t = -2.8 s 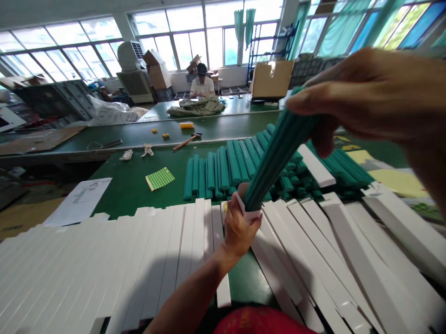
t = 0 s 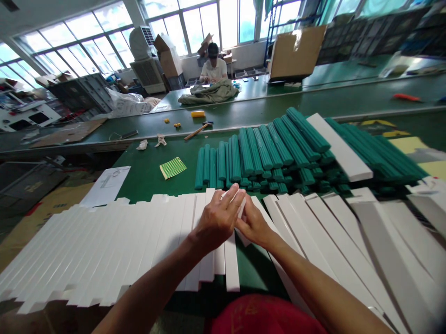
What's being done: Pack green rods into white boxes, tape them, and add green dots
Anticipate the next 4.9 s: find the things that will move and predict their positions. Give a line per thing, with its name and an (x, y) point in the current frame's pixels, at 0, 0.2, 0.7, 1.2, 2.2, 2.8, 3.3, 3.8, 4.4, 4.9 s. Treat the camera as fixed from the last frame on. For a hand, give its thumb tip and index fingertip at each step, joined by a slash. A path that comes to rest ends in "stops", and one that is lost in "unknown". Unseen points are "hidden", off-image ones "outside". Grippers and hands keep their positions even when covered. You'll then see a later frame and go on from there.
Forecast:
long white cardboard box: hidden hidden (223, 222) (206, 222) hidden hidden hidden (193, 209) (214, 235) (225, 223)
left hand: (237, 208)/(245, 193) (232, 214)/(241, 199) (212, 239)/(221, 223) (213, 232)/(221, 216) (233, 212)/(237, 196) (257, 208)/(251, 183) (253, 213)/(259, 194) (256, 202)/(237, 181) (225, 209)/(220, 191) (278, 245)/(289, 241)
right hand: (234, 215)/(234, 191) (246, 215)/(240, 201) (235, 211)/(242, 207) (241, 202)/(241, 206) (246, 213)/(250, 220) (260, 200)/(264, 204) (256, 197)/(268, 200) (243, 233)/(246, 231) (220, 225)/(230, 239) (300, 236)/(304, 233)

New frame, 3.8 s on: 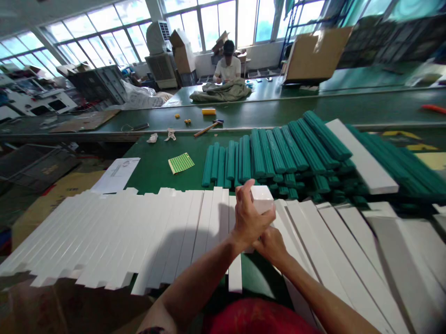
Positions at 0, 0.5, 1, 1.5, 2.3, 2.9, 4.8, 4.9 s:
long white cardboard box: (260, 206) (231, 234) (239, 224) stops
long white cardboard box: hidden hidden (309, 256) (355, 235) (269, 214) (240, 203) (284, 208) (285, 209)
left hand: (269, 205)/(252, 181) (232, 208)/(228, 190) (285, 250)/(297, 247) (298, 225)/(306, 210) (288, 223)/(288, 211) (247, 187)/(236, 179) (286, 214)/(275, 195) (286, 215)/(275, 194)
right hand: (250, 234)/(253, 232) (226, 224)/(235, 239) (309, 244)/(314, 241) unknown

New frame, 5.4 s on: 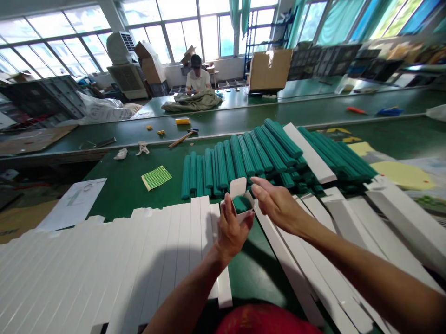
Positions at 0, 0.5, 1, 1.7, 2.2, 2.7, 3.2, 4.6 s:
long white cardboard box: (242, 210) (242, 202) (233, 212) (233, 210) (234, 211) (230, 214) (228, 223) (228, 227)
small white tape dispenser: (230, 208) (230, 208) (230, 208) (230, 208) (230, 208) (230, 208) (230, 208) (248, 208)
left hand: (253, 214)/(229, 198) (241, 211)/(245, 197) (231, 200)/(230, 193) (232, 202)/(236, 186) (236, 208)/(240, 193) (228, 213)/(239, 197) (215, 232)/(226, 216) (225, 225)/(234, 212)
right hand: (251, 188)/(247, 182) (249, 191)/(240, 188) (244, 195)/(234, 193) (224, 215)/(232, 189) (224, 216)/(227, 194) (222, 215)/(222, 200) (239, 211)/(242, 204) (252, 213)/(251, 218)

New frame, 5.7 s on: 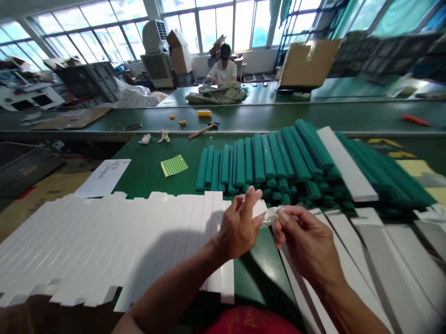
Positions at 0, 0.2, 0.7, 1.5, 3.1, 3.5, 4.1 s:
long white cardboard box: (259, 210) (261, 208) (258, 210) (245, 226) (243, 261) stops
long white cardboard box: hidden hidden hidden hidden (417, 276) (308, 219) (268, 214)
left hand: (261, 215)/(252, 188) (262, 214)/(252, 186) (256, 217)/(259, 196) (253, 194)/(233, 178) (373, 265)/(336, 201) (325, 234)/(309, 191) (290, 220)/(265, 189)
right hand: (279, 213)/(277, 210) (267, 211)/(265, 214) (258, 205)/(266, 203) (240, 250)/(249, 255) unknown

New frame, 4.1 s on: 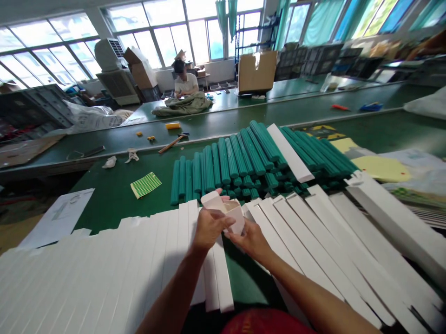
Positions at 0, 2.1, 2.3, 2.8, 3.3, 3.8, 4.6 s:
long white cardboard box: (228, 213) (239, 193) (237, 196) (229, 195) (225, 197) (221, 206) (220, 202)
left hand: (235, 216)/(221, 191) (247, 200)/(217, 179) (248, 200)/(218, 180) (242, 199)/(218, 186) (233, 204)/(222, 187) (216, 192)/(206, 178) (215, 193)/(219, 178)

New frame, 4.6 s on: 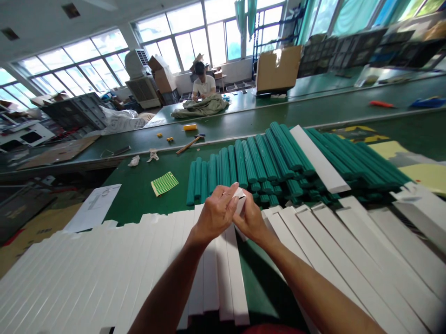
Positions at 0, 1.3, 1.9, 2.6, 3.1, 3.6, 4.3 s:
long white cardboard box: (240, 210) (240, 220) (233, 226) (228, 229) (231, 227) (235, 223) (244, 210)
small white tape dispenser: hidden (252, 214) (248, 218) (244, 220) (246, 220) (241, 228) (241, 228)
left hand: (235, 199)/(239, 184) (235, 215)/(242, 199) (227, 223)/(235, 204) (221, 223)/(229, 205) (226, 221)/(234, 202) (231, 214)/(237, 195) (242, 215)/(237, 189)
right hand: (231, 208)/(236, 189) (261, 220)/(257, 221) (257, 221)/(255, 221) (252, 225)/(253, 226) (254, 228)/(256, 234) (255, 222)/(257, 231) (241, 206)/(256, 208)

